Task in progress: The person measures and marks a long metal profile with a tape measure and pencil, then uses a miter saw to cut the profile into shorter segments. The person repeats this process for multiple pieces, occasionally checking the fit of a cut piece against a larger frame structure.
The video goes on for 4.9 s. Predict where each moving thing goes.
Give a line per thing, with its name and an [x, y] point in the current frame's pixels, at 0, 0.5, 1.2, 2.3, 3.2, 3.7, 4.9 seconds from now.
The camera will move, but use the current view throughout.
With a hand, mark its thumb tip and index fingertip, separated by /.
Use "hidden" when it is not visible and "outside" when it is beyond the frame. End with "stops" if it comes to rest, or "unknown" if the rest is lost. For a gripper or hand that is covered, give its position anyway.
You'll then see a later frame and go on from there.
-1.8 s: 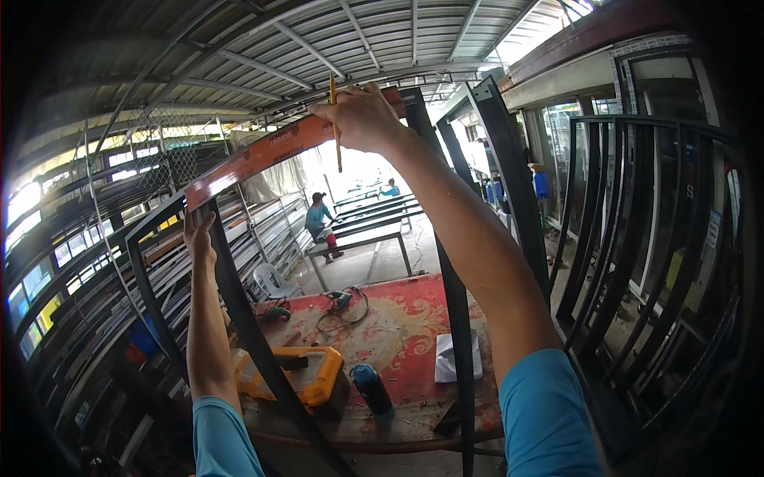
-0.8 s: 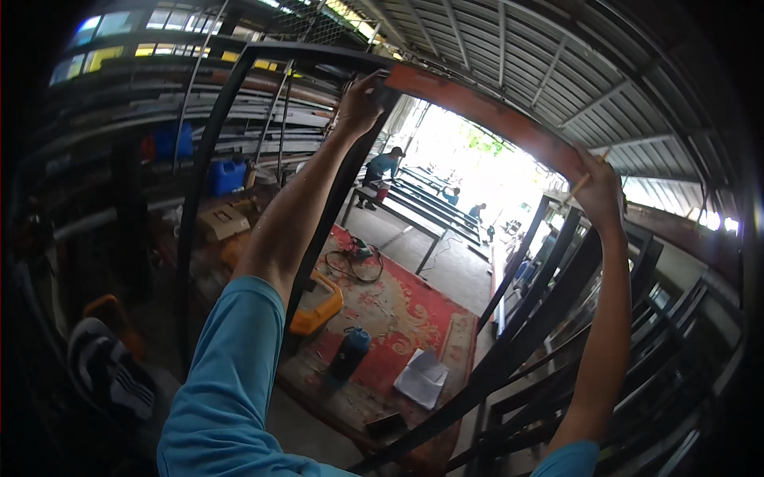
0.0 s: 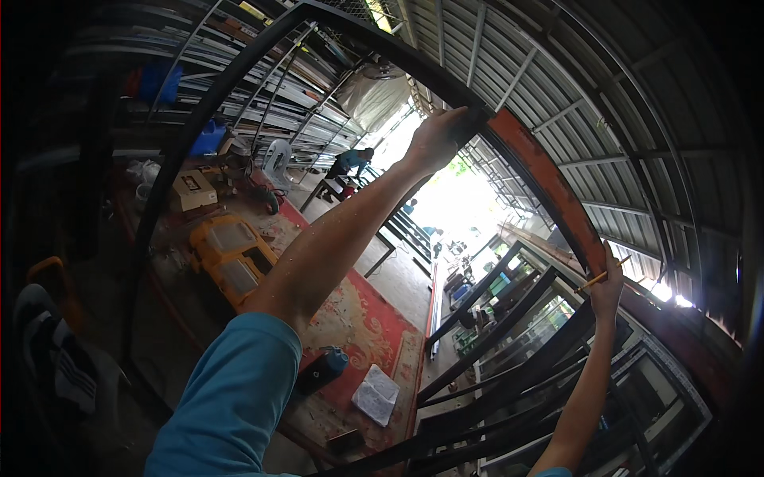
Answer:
black metal profile with orange film: [556, 185] [560, 192] [559, 192] [297, 436] [334, 460] outside hidden
yellow pencil: [593, 281] [596, 283] [599, 279] outside outside hidden hidden
left hand: [453, 134]/[463, 107] [466, 131]/[471, 112] [449, 144]/[472, 116] [276, 400]/[265, 372] [349, 462]/[336, 457] outside unknown
right hand: [594, 274]/[606, 239] [595, 277]/[607, 242] [591, 272]/[604, 242] outside outside unknown

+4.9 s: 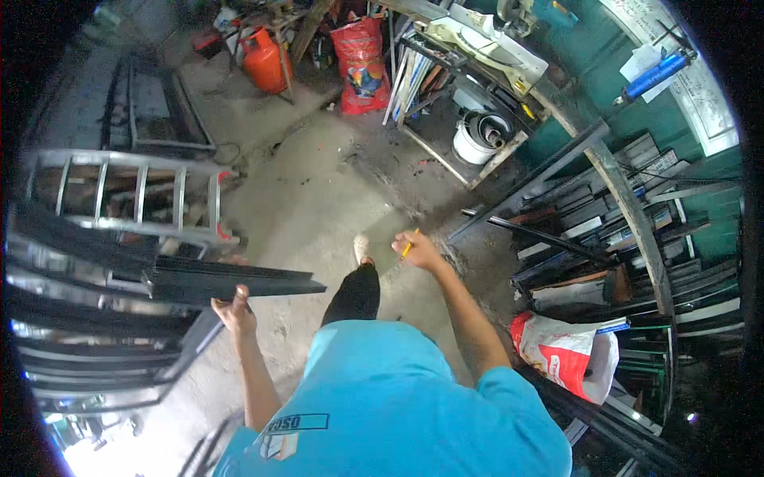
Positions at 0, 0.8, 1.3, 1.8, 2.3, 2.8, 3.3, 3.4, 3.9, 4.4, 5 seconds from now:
black metal profile with orange film: [233, 281] [317, 76] [375, 38] [419, 14] outside outside outside outside [345, 12] [324, 23] [325, 25]
yellow pencil: [409, 244] [529, 121] [521, 122] [453, 39] [451, 53] [427, 8] [424, 12] [424, 13] [449, 37] [449, 40] [447, 44]
yellow and black tape measure: hidden [523, 109] [520, 119] [442, 29] [442, 51] [413, 3] [409, 7] [409, 8] [439, 36] [441, 38] [439, 42]
left hand: [244, 287]/[223, 268] [346, 95]/[335, 67] [389, 59]/[388, 38] [422, 28]/[431, 20] outside outside outside outside outside outside outside
right hand: [393, 249]/[399, 250] [513, 110]/[532, 111] [509, 116]/[528, 121] [435, 24]/[444, 29] [432, 55]/[441, 45] outside/[409, 2] [399, 5]/[405, 6] [398, 6]/[405, 7] [432, 37]/[436, 35] [435, 39]/[437, 39] [433, 44]/[436, 43]

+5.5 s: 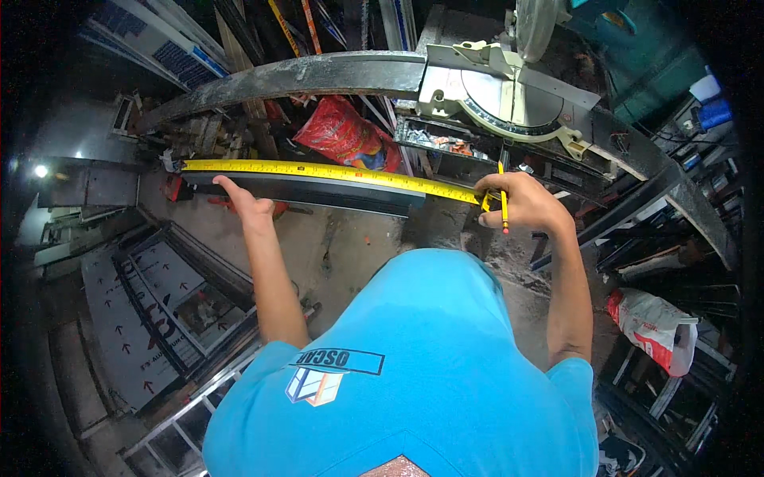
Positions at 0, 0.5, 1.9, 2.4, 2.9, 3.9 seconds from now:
black metal profile with orange film: [304, 192] [300, 193] [424, 117] [411, 87] [423, 86] [421, 77]
yellow pencil: [503, 198] [493, 201] [605, 198] [592, 206] [566, 226] hidden
yellow and black tape measure: [491, 200] [480, 205] [603, 188] [587, 195] [587, 182] [587, 182]
miter saw with teal handle: [519, 64] [519, 64] [519, 64] [519, 64] [519, 64] [555, 48]
left hand: [210, 178]/[237, 160] [208, 180]/[236, 163] [440, 105]/[424, 115] [453, 92]/[433, 85] [469, 87]/[461, 80] [459, 84]/[466, 73]
right hand: [489, 221]/[483, 191] [479, 225]/[473, 194] [604, 182]/[609, 195] [585, 189]/[602, 196] [561, 206]/[571, 208] outside

